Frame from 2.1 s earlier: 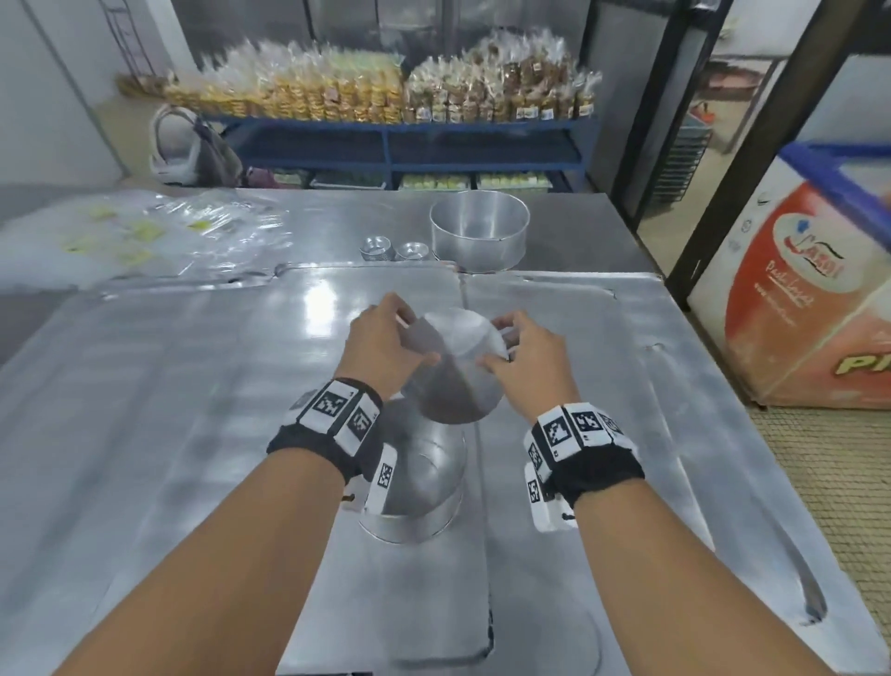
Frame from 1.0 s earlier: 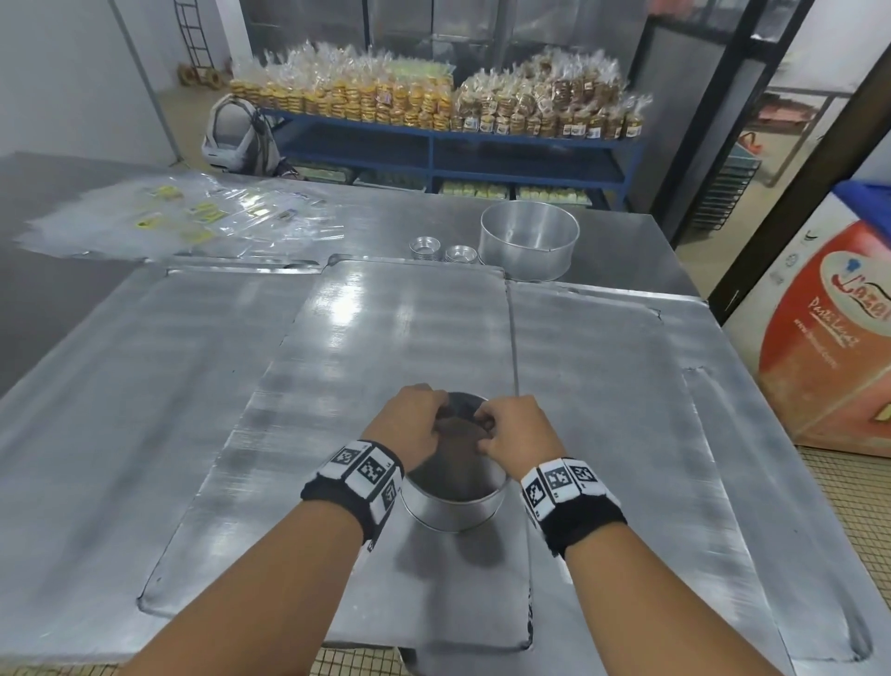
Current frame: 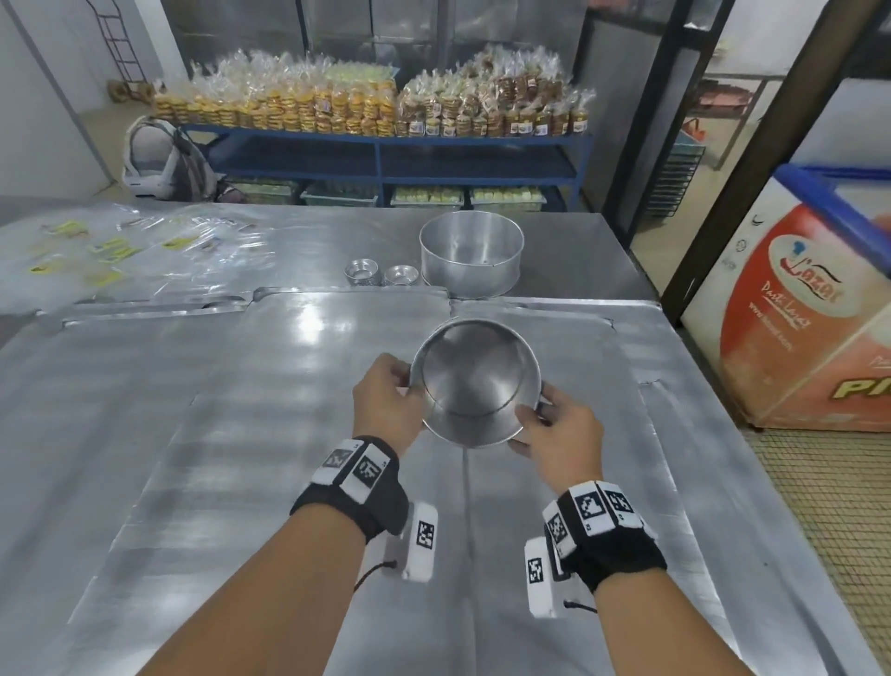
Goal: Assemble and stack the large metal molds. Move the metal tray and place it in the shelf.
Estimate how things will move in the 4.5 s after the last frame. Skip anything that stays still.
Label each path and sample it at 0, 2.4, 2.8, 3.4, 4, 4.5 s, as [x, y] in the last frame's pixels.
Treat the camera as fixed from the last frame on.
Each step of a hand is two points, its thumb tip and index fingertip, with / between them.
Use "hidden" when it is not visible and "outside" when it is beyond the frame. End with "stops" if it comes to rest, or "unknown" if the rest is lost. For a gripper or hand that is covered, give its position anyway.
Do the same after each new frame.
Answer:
medium round metal mold ring: [475, 382] hidden [570, 257] stops
large flat metal tray: [306, 453] [306, 453] [306, 453] [357, 459] [360, 450] [375, 472]

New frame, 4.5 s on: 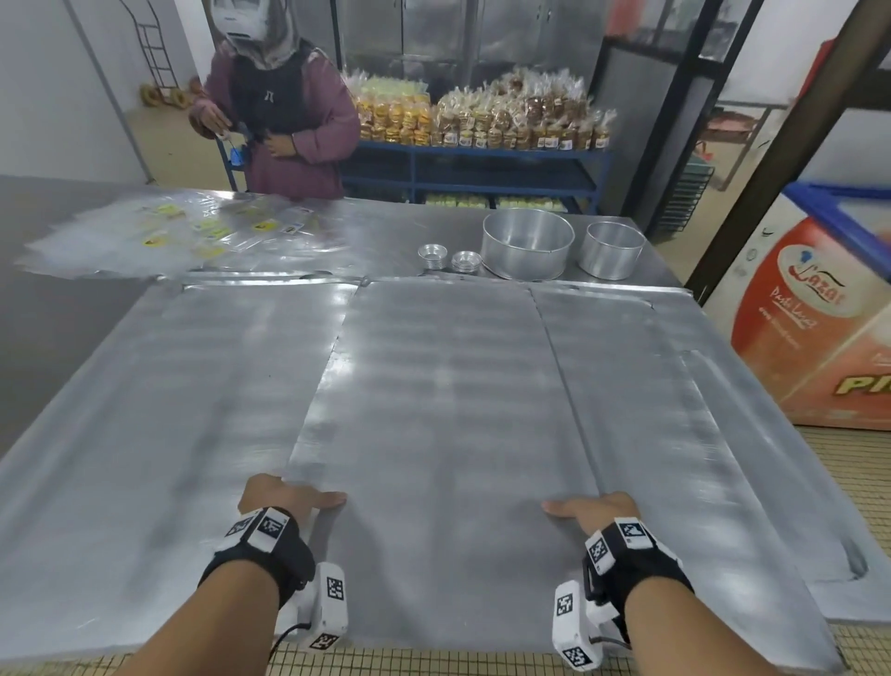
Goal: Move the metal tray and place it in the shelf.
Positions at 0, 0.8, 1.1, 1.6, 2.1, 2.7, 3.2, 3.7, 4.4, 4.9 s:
large flat metal tray: [445, 425] [554, 445] [576, 443] [572, 443] [573, 439] [576, 439] [571, 440] [555, 473] [570, 587] [552, 659]
left hand: [342, 499]/[296, 501] [503, 506]/[449, 505] [542, 505]/[493, 505] [534, 504]/[476, 499] [541, 502]/[467, 496] [526, 468]/[492, 477] [482, 469]/[452, 471] [427, 481]/[394, 479] [379, 589]/[352, 556] [350, 565]/[334, 550]
right hand: [547, 513]/[589, 515] [699, 537]/[745, 544] [739, 539]/[779, 554] [735, 537]/[777, 544] [729, 539]/[784, 539] [757, 540]/[779, 551] [729, 547]/[769, 578] [691, 625]/[729, 661] outside outside

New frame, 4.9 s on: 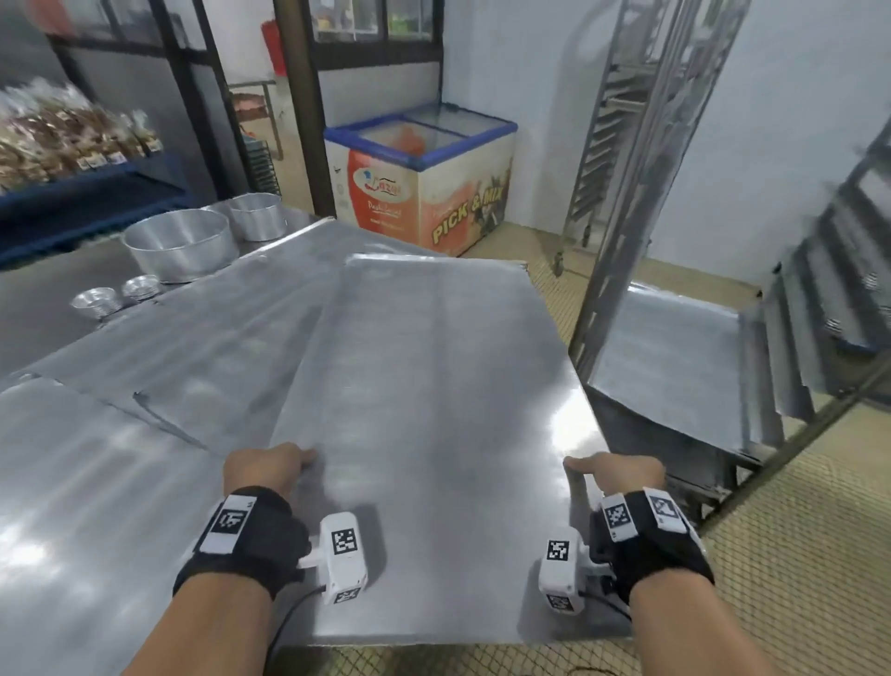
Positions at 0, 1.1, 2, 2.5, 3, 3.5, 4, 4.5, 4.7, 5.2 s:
large flat metal tray: [439, 411] [665, 570] [778, 441] [752, 369] [733, 327] [743, 291] [746, 284] [756, 277] [762, 274] [755, 271]
left hand: [314, 448]/[292, 467] [486, 501]/[461, 492] [591, 444]/[562, 441] [599, 391]/[575, 393] [605, 368]/[587, 371] [623, 337]/[604, 341] [631, 320]/[617, 325] [658, 364]/[647, 335] [654, 396]/[651, 348] [628, 365]/[653, 336]
right hand: [567, 460]/[591, 475] outside [884, 568]/outside [833, 483]/[857, 510] [814, 448]/[834, 467] [802, 401]/[820, 407] [799, 376]/[836, 402] [765, 401]/[779, 389] [740, 421]/[767, 393] [761, 419]/[766, 376]

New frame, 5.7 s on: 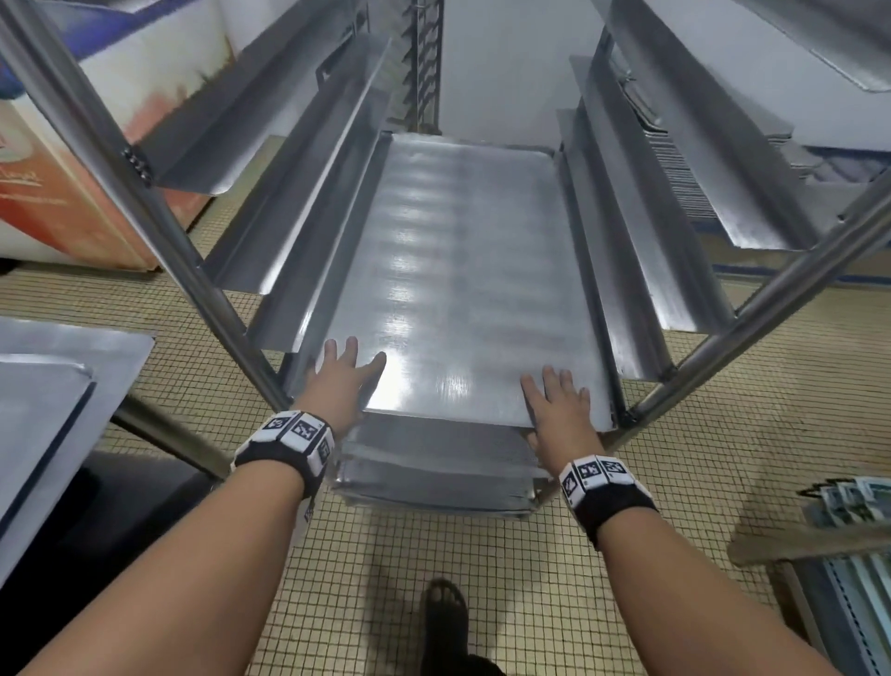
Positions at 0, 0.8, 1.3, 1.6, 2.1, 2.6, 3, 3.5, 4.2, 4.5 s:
large flat metal tray: [462, 265] [422, 273] hidden hidden hidden hidden hidden hidden hidden hidden
large flat metal tray: [28, 418] [28, 418] [28, 418] [28, 418] outside outside outside outside outside outside
left hand: [349, 408]/[381, 352] [354, 412]/[367, 350] [72, 622]/[83, 595] outside outside outside outside outside outside outside
right hand: [530, 431]/[527, 371] [526, 414]/[527, 361] [307, 529]/[318, 510] outside outside outside outside outside outside [141, 674]/[200, 623]

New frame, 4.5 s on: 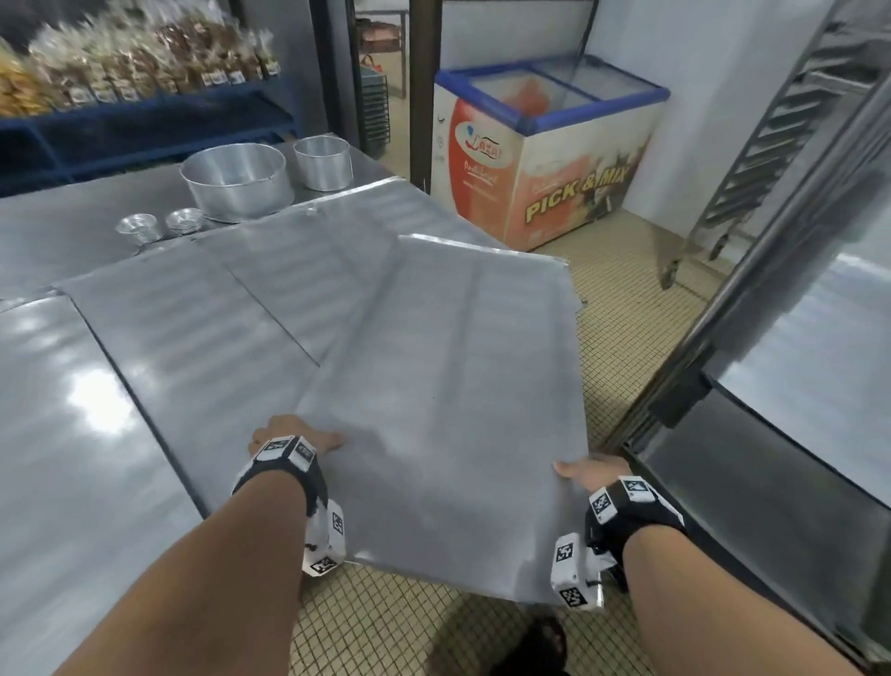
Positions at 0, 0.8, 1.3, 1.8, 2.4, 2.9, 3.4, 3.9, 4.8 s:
large flat metal tray: [459, 397] [412, 452] [329, 550] [189, 660] outside outside outside outside outside
right hand: [551, 471]/[573, 476] [540, 470]/[544, 482] [480, 493]/[487, 494] [370, 553]/[388, 541] [200, 583]/[223, 565] [137, 535]/[161, 508] [136, 502]/[171, 475] [108, 494]/[138, 486] [90, 508]/[140, 501]

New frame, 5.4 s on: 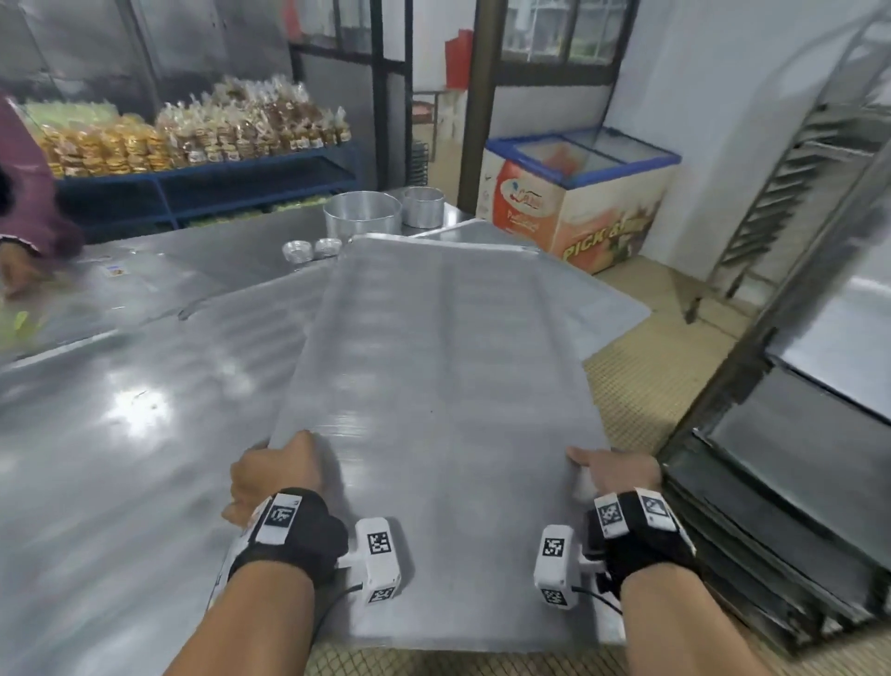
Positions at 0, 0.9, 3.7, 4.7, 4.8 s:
large flat metal tray: [443, 411] [887, 618] outside outside outside
left hand: [304, 440]/[288, 442] [661, 525]/[637, 524] [819, 346]/[794, 341] [813, 395]/[860, 378] [813, 384]/[863, 372]
right hand: [571, 445]/[590, 459] outside outside outside outside

